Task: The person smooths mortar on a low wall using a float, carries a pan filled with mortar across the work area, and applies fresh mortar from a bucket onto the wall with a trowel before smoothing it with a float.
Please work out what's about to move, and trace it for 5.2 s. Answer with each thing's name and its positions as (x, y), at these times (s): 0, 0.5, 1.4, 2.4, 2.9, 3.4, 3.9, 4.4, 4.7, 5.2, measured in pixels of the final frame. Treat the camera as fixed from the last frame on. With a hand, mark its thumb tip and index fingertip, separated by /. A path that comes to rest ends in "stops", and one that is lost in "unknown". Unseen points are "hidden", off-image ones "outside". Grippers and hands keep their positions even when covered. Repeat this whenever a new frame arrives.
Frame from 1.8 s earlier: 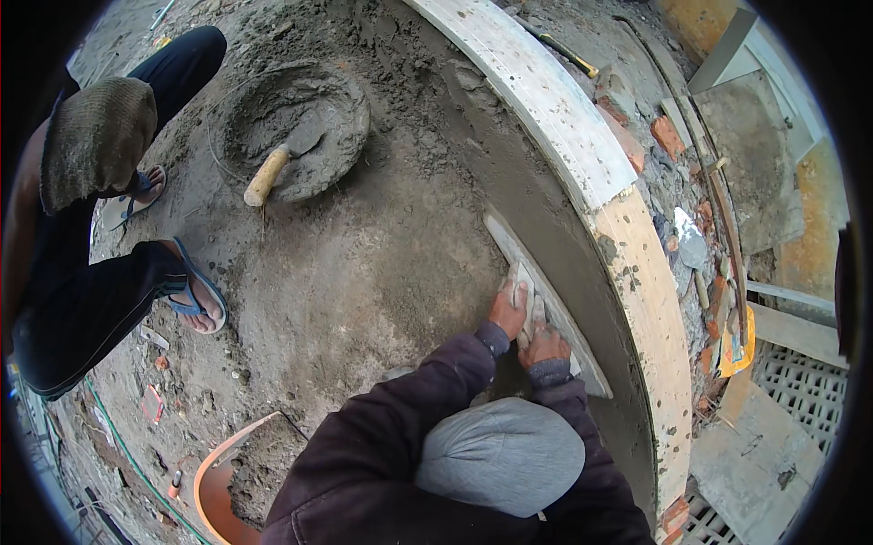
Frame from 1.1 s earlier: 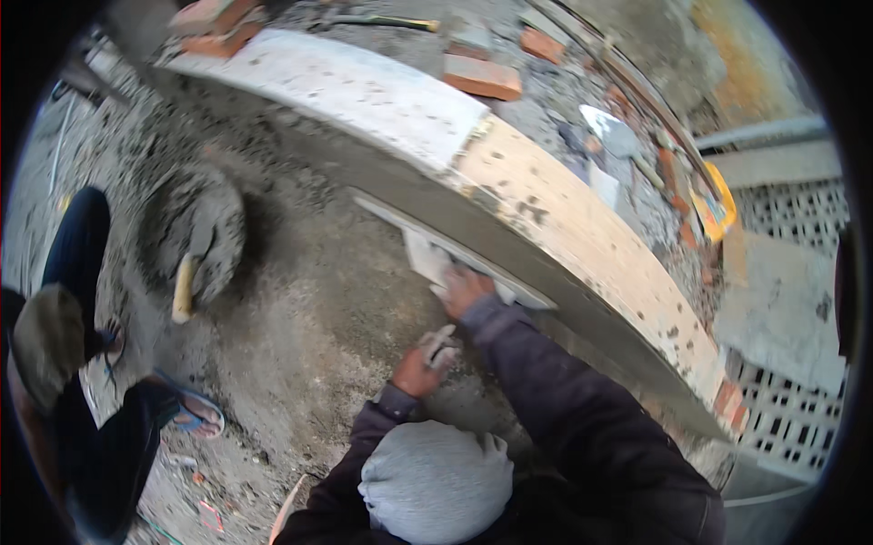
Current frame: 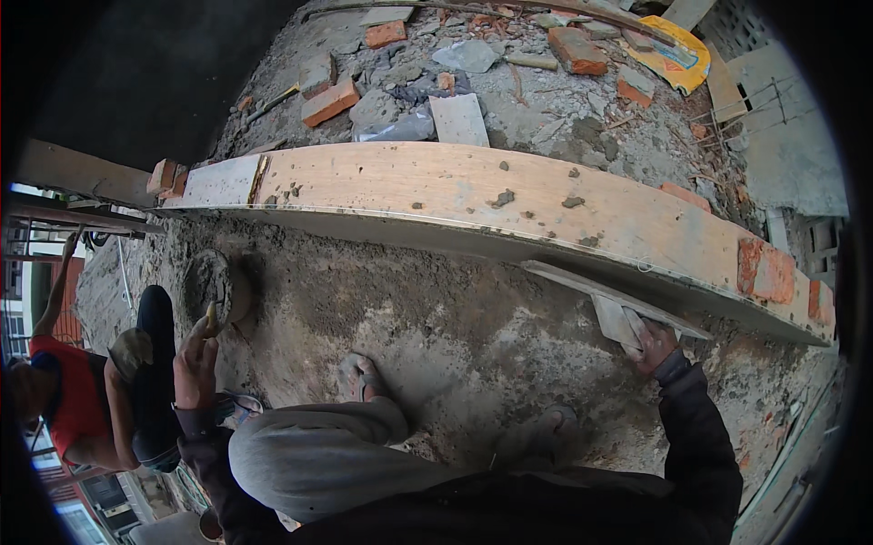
long white plastering float: (617, 307) (657, 298) (714, 324) (588, 335) (564, 259) (444, 246) (765, 383) (646, 284) (752, 323) (654, 397)
left hand: (216, 344)/(212, 324) (241, 389)/(240, 360) (267, 371)/(269, 345) (322, 380)/(316, 330) (272, 432)/(262, 388) (306, 436)/(298, 389) (303, 355)/(310, 328) (340, 310)/(353, 282) (294, 326)/(302, 308) (271, 344)/(268, 321)
right hand: (636, 351)/(634, 318) (664, 335)/(665, 304) (713, 361)/(723, 334) (600, 386)/(609, 347) (575, 313)/(588, 269) (430, 280)/(425, 241) (747, 409)/(764, 384) (635, 333)/(643, 290) (752, 367)/(765, 340) (671, 435)/(676, 409)

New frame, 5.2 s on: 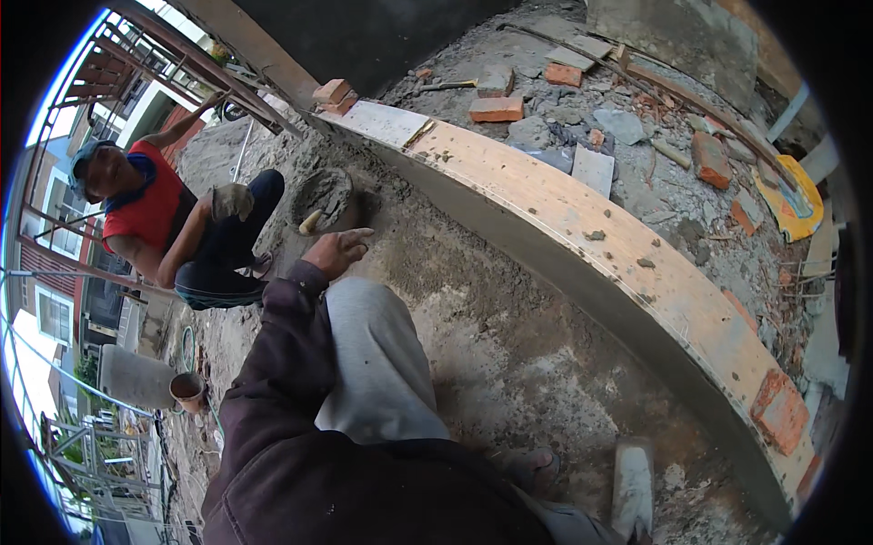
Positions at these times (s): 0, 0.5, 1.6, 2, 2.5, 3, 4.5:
long white plastering float: (632, 493) (501, 341) (459, 343) stops
left hand: (363, 255)/(371, 238) (397, 247)/(398, 237) (318, 391)/(319, 384) (208, 484)/(213, 471) outside unknown
right hand: (625, 537)/(643, 517) (515, 377)/(529, 358) (468, 368)/(480, 360) (519, 482)/(529, 457) unknown

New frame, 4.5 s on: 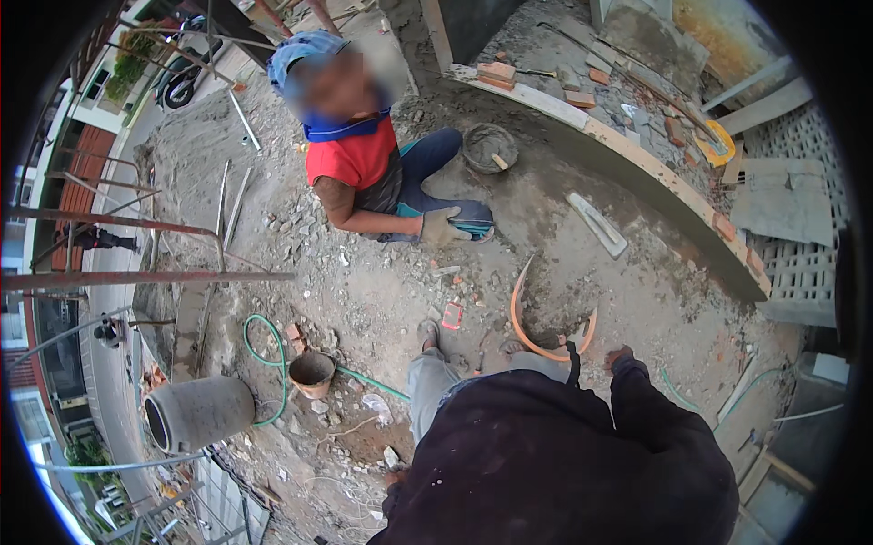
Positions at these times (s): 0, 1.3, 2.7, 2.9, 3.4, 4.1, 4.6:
orange plastic scoop pan: (552, 313) (546, 316) (498, 326) (479, 327) (346, 326) (261, 252) (257, 224)
left hand: (406, 462)/(405, 468) (518, 288)/(514, 296) (451, 345)/(462, 355) (436, 353)/(450, 363) (337, 381)/(352, 375) (241, 298)/(249, 301) (236, 268)/(241, 273)
right hand: (610, 344)/(603, 350) (597, 331)/(595, 335) (553, 329)/(552, 336) (532, 324)/(537, 327) (384, 304)/(401, 302) (293, 244)/(309, 242) (279, 219)/(294, 220)

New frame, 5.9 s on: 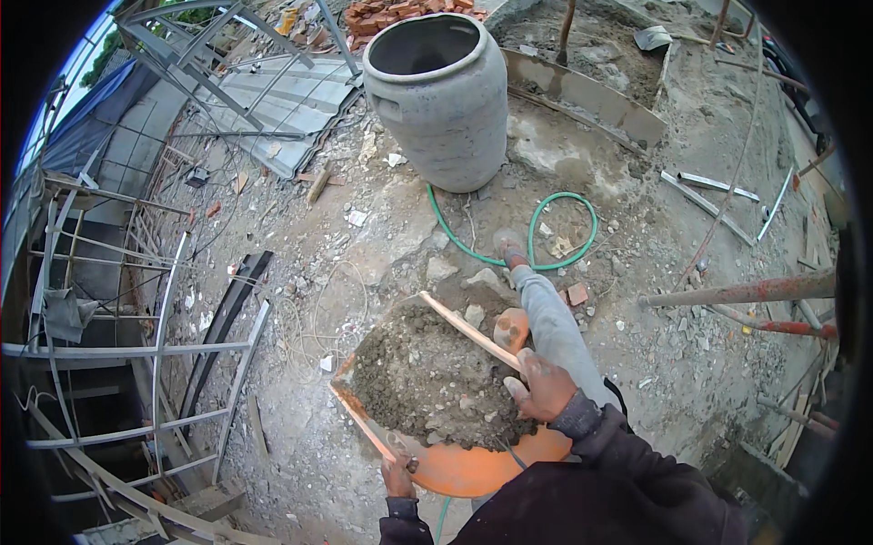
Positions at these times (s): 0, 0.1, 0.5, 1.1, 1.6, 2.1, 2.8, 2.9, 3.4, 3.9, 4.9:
orange plastic scoop pan: (436, 395) (410, 393) (332, 299) (275, 165) (270, 106) (284, 100) (299, 75) (301, 74) (312, 64) (314, 71) (315, 30)
left hand: (406, 453)/(404, 452) (387, 457)/(386, 457) (328, 367)/(328, 368) (252, 219)/(258, 224) (241, 147)/(240, 147) (256, 138)/(259, 143) (268, 117)/(272, 117) (269, 115)/(272, 114) (270, 102)/(278, 97) (274, 102)/(276, 100) (285, 52)/(284, 55)
right hand: (514, 382)/(526, 356) (469, 364)/(477, 339) (360, 253)/(366, 243) (310, 128)/(321, 122) (303, 87)/(315, 83) (314, 83)/(326, 80) (325, 78)/(343, 70) (327, 80)/(347, 73) (342, 78)/(366, 68) (344, 66)/(369, 58) (343, 20)/(353, 16)

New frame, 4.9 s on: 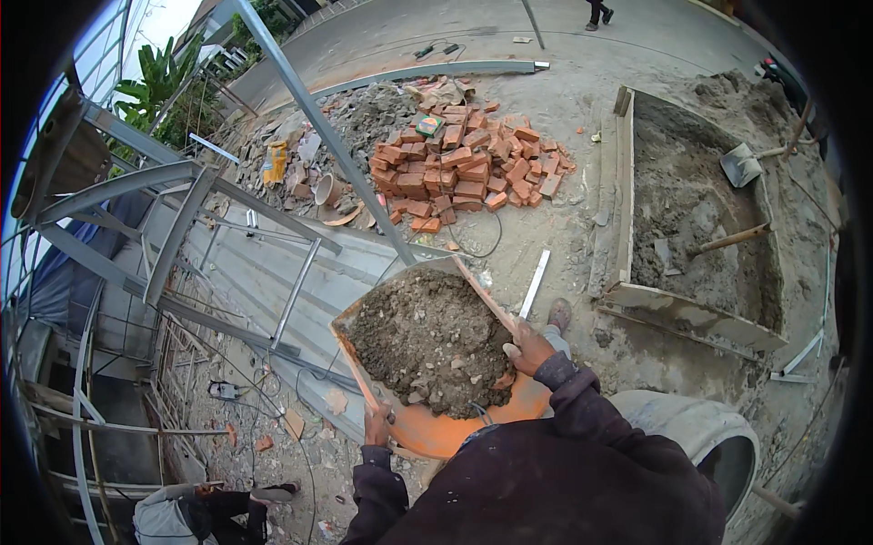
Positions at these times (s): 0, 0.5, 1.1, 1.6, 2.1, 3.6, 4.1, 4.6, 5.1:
orange plastic scoop pan: (434, 354) (568, 211) (525, 170) (408, 108) (440, 109) (412, 412) outside outside outside
left hand: (384, 405)/(381, 406) (514, 200)/(494, 206) (484, 167)/(483, 175) (363, 125)/(364, 132) (393, 122)/(396, 121) (615, 525)/(620, 539) outside (633, 530)/(636, 531) outside
right hand: (508, 348)/(517, 325) (626, 233)/(636, 230) (573, 161)/(576, 156) (441, 75)/(444, 75) (488, 95)/(487, 98) (377, 354)/(354, 362) (425, 537)/(423, 532) outside outside

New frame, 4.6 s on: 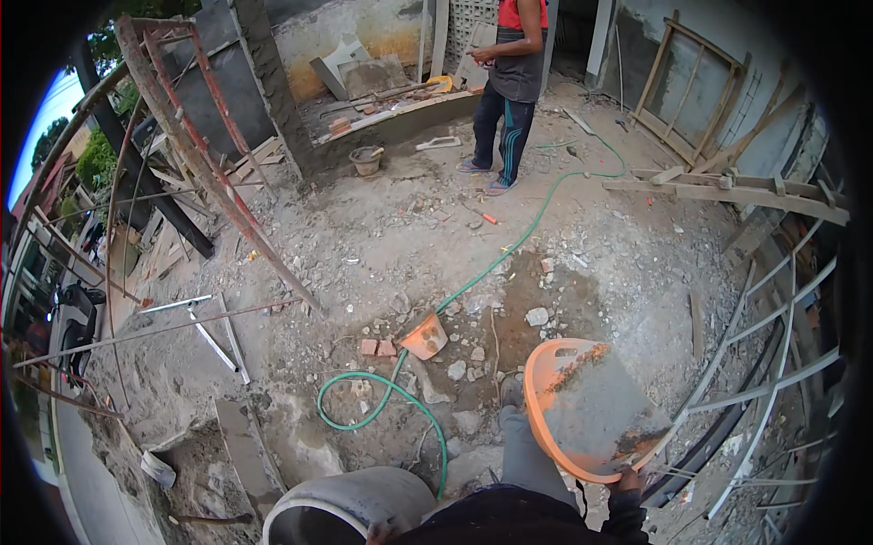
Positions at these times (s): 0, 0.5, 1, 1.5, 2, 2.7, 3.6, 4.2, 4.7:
orange plastic scoop pan: (593, 409) (555, 269) (550, 205) (541, 159) (522, 128) (452, 120) (365, 125) (319, 176) (321, 184)
left hand: (403, 528)/(403, 517) (428, 417)/(421, 421) (440, 227)/(434, 246) (413, 174)/(403, 185) (429, 184)/(427, 191) (455, 124)/(457, 127) (379, 125)/(379, 130) (330, 174)/(333, 178) (385, 148)/(386, 156)
right hand: (624, 469)/(638, 455) (595, 294)/(599, 294) (574, 234)/(576, 231) (553, 175)/(555, 181) (534, 136)/(535, 141) (466, 119)/(471, 122) (390, 117)/(389, 119) (416, 106)/(415, 109) (407, 114)/(409, 117)

